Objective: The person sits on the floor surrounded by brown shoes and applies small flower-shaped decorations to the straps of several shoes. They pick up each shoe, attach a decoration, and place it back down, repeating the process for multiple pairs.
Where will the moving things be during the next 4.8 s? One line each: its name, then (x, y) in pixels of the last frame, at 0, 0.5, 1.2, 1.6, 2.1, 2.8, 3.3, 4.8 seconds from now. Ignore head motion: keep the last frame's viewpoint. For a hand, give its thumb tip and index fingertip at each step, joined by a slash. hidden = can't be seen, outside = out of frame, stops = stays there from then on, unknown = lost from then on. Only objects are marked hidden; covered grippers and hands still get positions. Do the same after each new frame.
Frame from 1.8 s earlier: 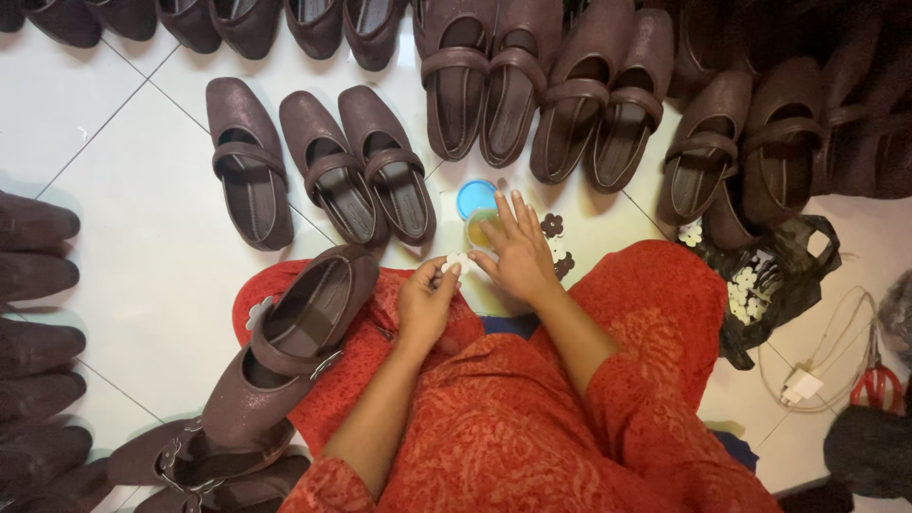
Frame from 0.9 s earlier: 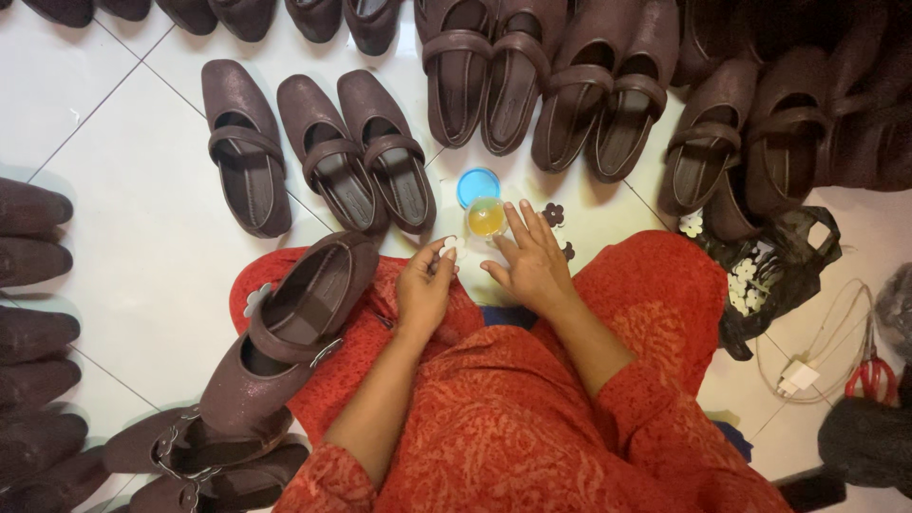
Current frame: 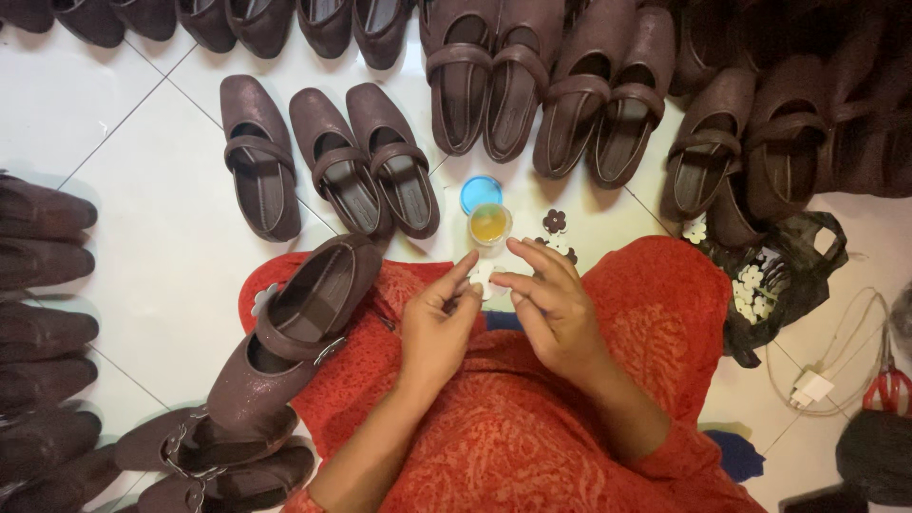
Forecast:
brown strap shoe with flower decorations: (296, 332) (296, 332) (296, 332) (296, 332) (296, 332) (306, 310) stops
brown flower decoration with white back: (483, 278) (479, 286) (481, 282) (476, 304) (398, 312) (341, 284) (343, 287) (348, 298)
left hand: (477, 289)/(474, 254) (466, 293)/(459, 252) (463, 293)/(453, 252) (455, 307)/(455, 268) (343, 351)/(331, 325) (302, 283)/(264, 258) (322, 295)/(257, 254) (335, 302)/(266, 257)
right hand: (518, 296)/(497, 278) (516, 300)/(494, 279) (506, 319)/(485, 299) (504, 304)/(512, 259) (423, 307)/(399, 244) (350, 274)/(319, 226) (348, 275)/(325, 231) (350, 291)/(317, 238)

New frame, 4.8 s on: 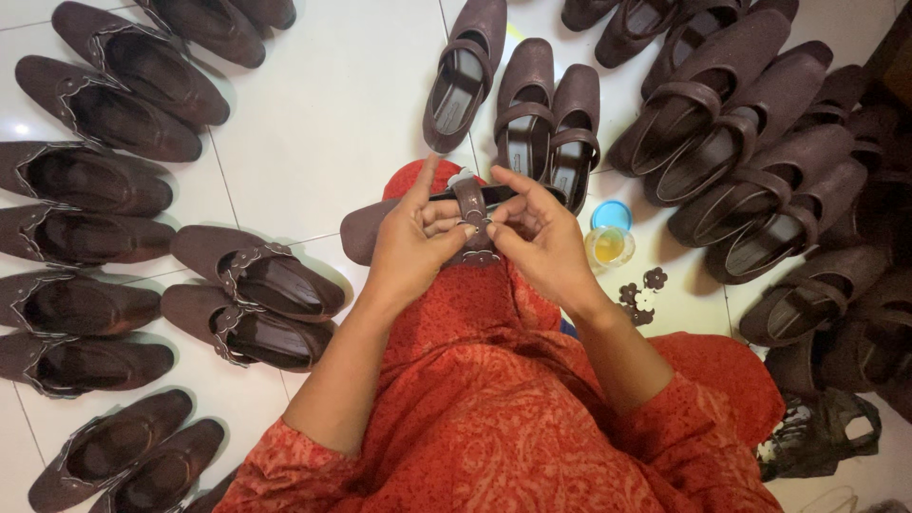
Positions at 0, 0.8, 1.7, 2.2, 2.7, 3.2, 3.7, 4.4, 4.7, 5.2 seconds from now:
brown flower decoration with white back: (479, 234) (473, 247) (479, 264) (477, 267) (477, 264) (470, 248) (452, 256) (461, 237) stops
brown flower decoration with white back: hidden hidden hidden hidden hidden hidden hidden hidden (611, 294) (558, 270)
left hand: (467, 230)/(429, 156) (466, 244)/(435, 166) (481, 273)/(421, 175) (481, 281)/(420, 179) (483, 275)/(422, 173) (476, 259)/(412, 162) (448, 259)/(396, 171) (587, 311)/(584, 309) (595, 290)/(599, 292) (568, 253)/(569, 249)
right hand: (489, 229)/(494, 168) (480, 245)/(501, 170) (478, 278)/(507, 198) (518, 251)/(563, 179) (490, 211)/(473, 162) (519, 232)/(592, 166) (643, 308)/(702, 271) (641, 304)/(685, 263) (618, 308)/(682, 279) (577, 265)/(597, 244)

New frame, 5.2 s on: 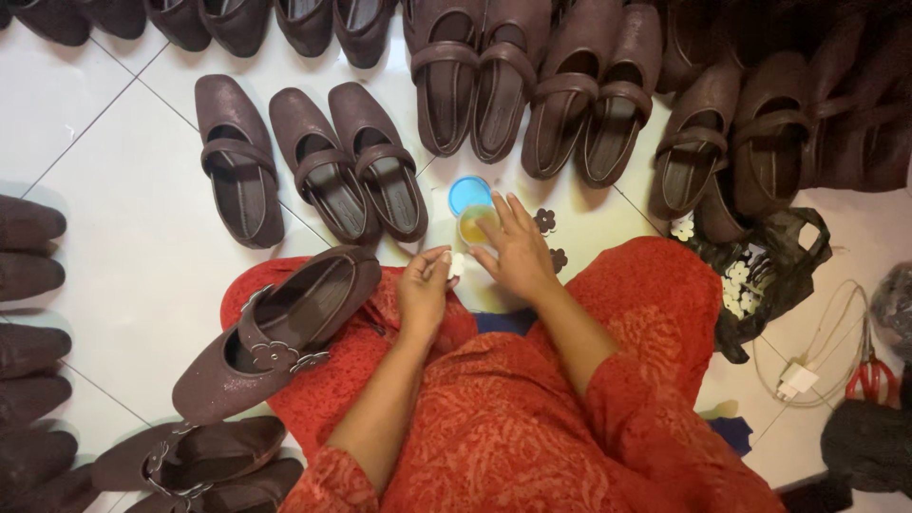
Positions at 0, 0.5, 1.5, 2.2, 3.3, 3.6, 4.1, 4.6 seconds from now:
brown strap shoe with flower decorations: (279, 332) (279, 332) (279, 332) (279, 332) (279, 332) (279, 332) (303, 307) (302, 333)
brown flower decoration with white back: (274, 356) (274, 356) (274, 356) (274, 356) (274, 356) (274, 356) (316, 326) (320, 350)
brown flower decoration with white back: (455, 265) (452, 261) (466, 266) (463, 281) (453, 311) (413, 300) (343, 295) (350, 320)
left hand: (450, 246)/(454, 239) (451, 254)/(443, 232) (456, 272)/(441, 239) (443, 287)/(415, 246) (433, 308)/(416, 264) (332, 342)/(333, 329) (241, 284)/(236, 259) (299, 311)/(253, 272)
right hand: (470, 248)/(475, 218) (462, 252)/(475, 223) (493, 288)/(475, 273) (488, 303)/(464, 278) (474, 307)/(479, 272) (443, 297)/(429, 226) (355, 277)/(329, 208) (357, 305)/(321, 235)

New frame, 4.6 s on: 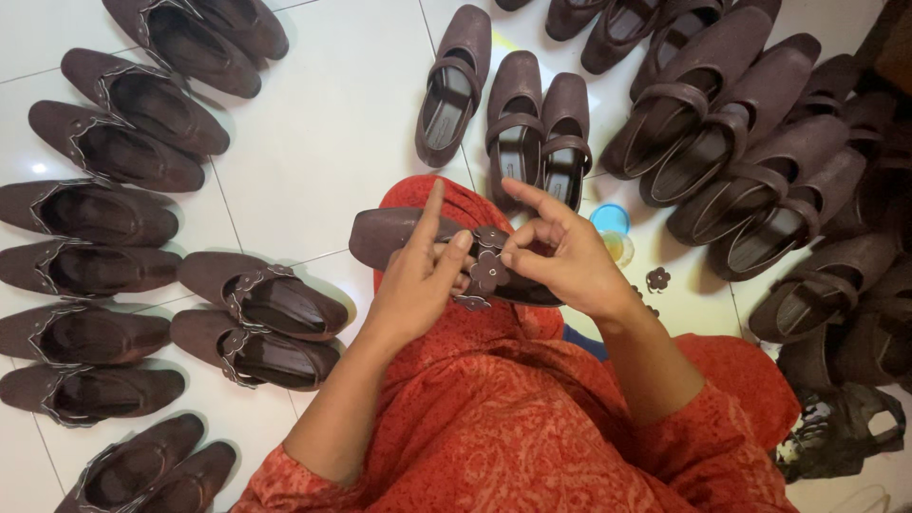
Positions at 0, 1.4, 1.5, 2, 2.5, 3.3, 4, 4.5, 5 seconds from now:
brown strap shoe with flower decorations: (459, 255) (455, 262) (455, 262) (453, 264) (453, 263) (452, 247) (455, 241) (464, 230) (463, 231)
brown flower decoration with white back: (484, 276) (479, 290) (479, 290) (480, 291) (476, 290) (474, 281) (471, 275) (472, 259) (473, 263)
brown flower decoration with white back: (489, 268) (481, 278) (481, 278) (480, 280) (477, 279) (479, 265) (476, 258) (477, 237) (477, 237)
left hand: (467, 236)/(434, 183) (473, 292)/(421, 203) (474, 290)/(422, 203) (479, 295)/(423, 206) (469, 296)/(426, 206) (471, 271)/(444, 191) (457, 203)/(438, 174) (473, 250)/(443, 163) (475, 249)/(440, 161)
right hand: (507, 259)/(507, 186) (492, 297)/(516, 225) (492, 297)/(516, 225) (493, 297)/(514, 225) (486, 301)/(509, 226) (496, 256)/(490, 218) (495, 254)/(493, 229) (493, 276)/(560, 217) (467, 278)/(532, 205)

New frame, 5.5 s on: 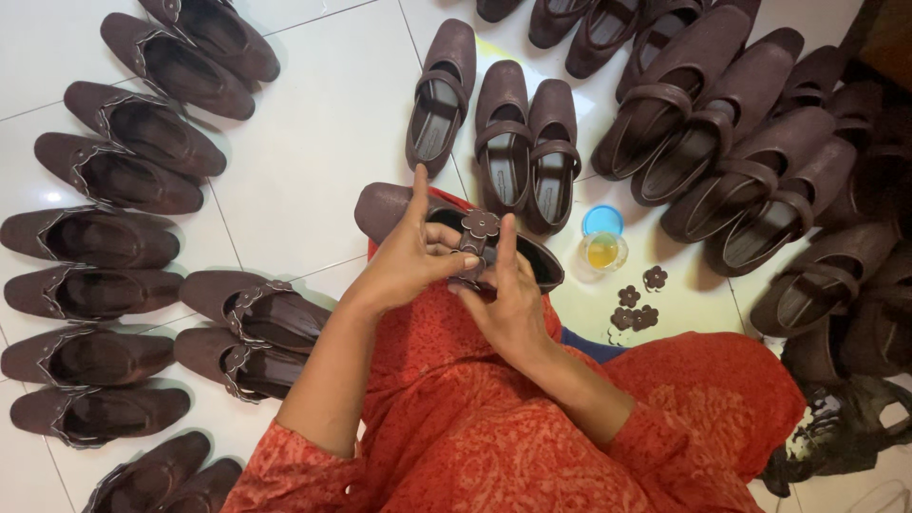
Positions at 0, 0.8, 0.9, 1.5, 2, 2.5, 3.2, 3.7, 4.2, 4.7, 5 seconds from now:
brown strap shoe with flower decorations: (457, 237) (260, 198) (249, 207) (278, 252) stops
plain brown strap shoe: (440, 98) (440, 98) (440, 98) (440, 98) (441, 85) (415, 300) (426, 281) (554, 202) (615, 183) (636, 190) (636, 190)
brown flower decoration with white back: (469, 266) (266, 197) (261, 211) (267, 249) (267, 249) (267, 249) (267, 249) hidden hidden hidden hidden
brown flower decoration with white back: (473, 245) (277, 187) (270, 203) (275, 241) (275, 241) (275, 241) (275, 241) hidden hidden hidden hidden
small clear cup of yellow glue: (601, 254) (601, 254) (601, 254) (601, 254) (601, 254) (601, 254) (604, 259) (599, 267) (605, 274) (626, 266) (628, 265)
left hand: (468, 260)/(412, 171) (222, 153)/(183, 128) (229, 162)/(179, 136) (376, 135)/(321, 98) (449, 126)/(438, 126) (316, 341)/(340, 302) (389, 327)/(391, 295) (487, 248)/(514, 227) (552, 214)/(572, 198) (568, 264)/(567, 242) (582, 251)/(595, 224)
right hand: (457, 287)/(516, 217) (551, 327)/(657, 318) (559, 321)/(667, 308) (578, 310)/(669, 274) (659, 300)/(754, 289) (617, 321)/(646, 260) (594, 290)/(636, 244) (556, 283)/(615, 227) (559, 292)/(625, 242) (570, 282)/(648, 244) (572, 276)/(654, 243)

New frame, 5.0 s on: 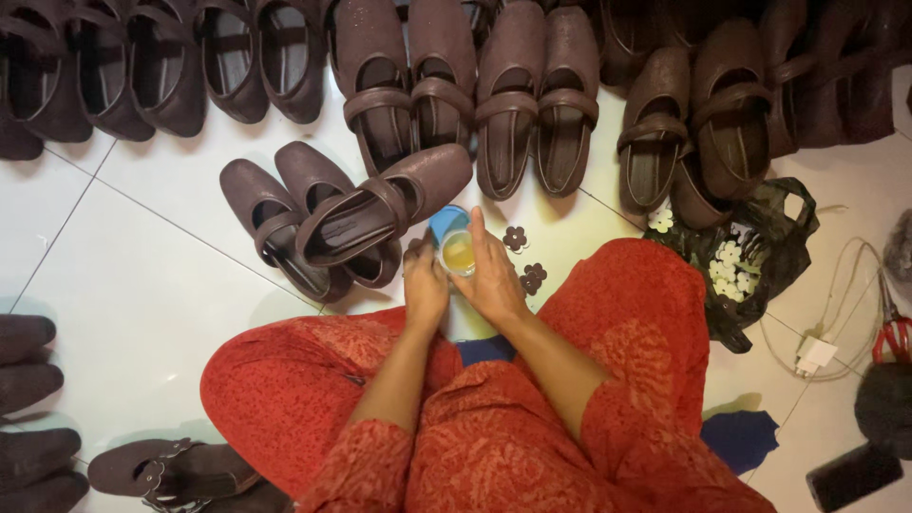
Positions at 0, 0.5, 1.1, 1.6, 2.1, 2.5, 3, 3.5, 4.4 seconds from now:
white-backed flower decoration: (661, 219) (661, 219) (661, 219) (657, 231) (654, 237) (588, 246) (531, 253) (481, 302) (452, 289)
left hand: (438, 248)/(432, 216) (438, 247)/(432, 217) (354, 409)/(339, 378) (323, 405)/(316, 380) (312, 405)/(309, 380) (333, 403)/(331, 382) (349, 389)/(345, 370) (485, 310)/(473, 289) (455, 288)/(454, 272)
right hand: (449, 273)/(482, 202) (448, 287)/(474, 207) (632, 252)/(691, 211) (638, 218)/(679, 167) (641, 232)/(682, 188) (596, 258)/(611, 250) (529, 265)/(524, 199) (499, 301)/(507, 233) (462, 275)/(471, 236)

